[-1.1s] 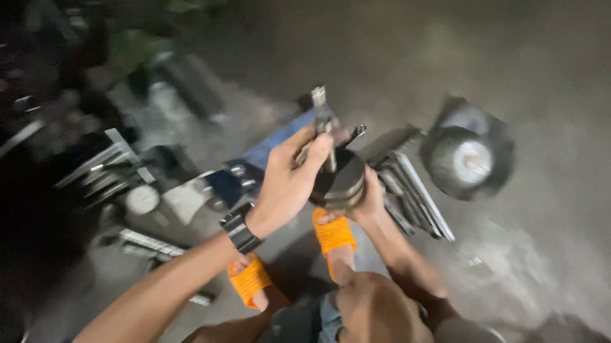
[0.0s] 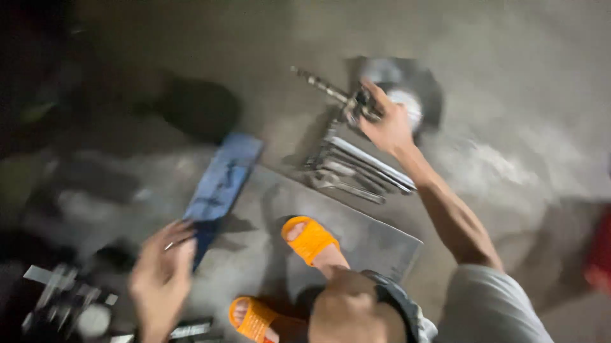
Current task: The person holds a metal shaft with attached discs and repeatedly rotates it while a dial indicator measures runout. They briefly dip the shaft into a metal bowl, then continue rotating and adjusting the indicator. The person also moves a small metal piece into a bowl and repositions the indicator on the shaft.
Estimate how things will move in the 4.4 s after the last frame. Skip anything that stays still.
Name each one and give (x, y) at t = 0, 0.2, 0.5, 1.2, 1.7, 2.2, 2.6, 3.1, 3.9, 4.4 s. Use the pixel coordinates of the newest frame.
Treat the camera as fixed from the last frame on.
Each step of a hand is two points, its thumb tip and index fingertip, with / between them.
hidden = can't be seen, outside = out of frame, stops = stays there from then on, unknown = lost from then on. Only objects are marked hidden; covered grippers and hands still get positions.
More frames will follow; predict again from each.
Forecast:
metal crankshaft with discs: (362, 106) (247, 182) (141, 314) (177, 270) (180, 260) (209, 236) (207, 238) (212, 233) (203, 240) (181, 265)
left hand: (189, 245)/(178, 225) (194, 257)/(185, 238) outside (172, 297)/(174, 294) (173, 292)/(179, 289) (215, 293)/(213, 279) (216, 290)/(217, 277) (215, 289)/(216, 278) (210, 290)/(210, 277) (163, 301)/(167, 303)
right hand: (354, 113)/(363, 82) (275, 213)/(249, 131) (185, 281)/(174, 263) (192, 247)/(176, 246) (200, 242)/(182, 230) (211, 209)/(221, 215) (220, 219)/(209, 209) (220, 211)/(221, 209) (218, 221)/(199, 211) (207, 229)/(203, 226)

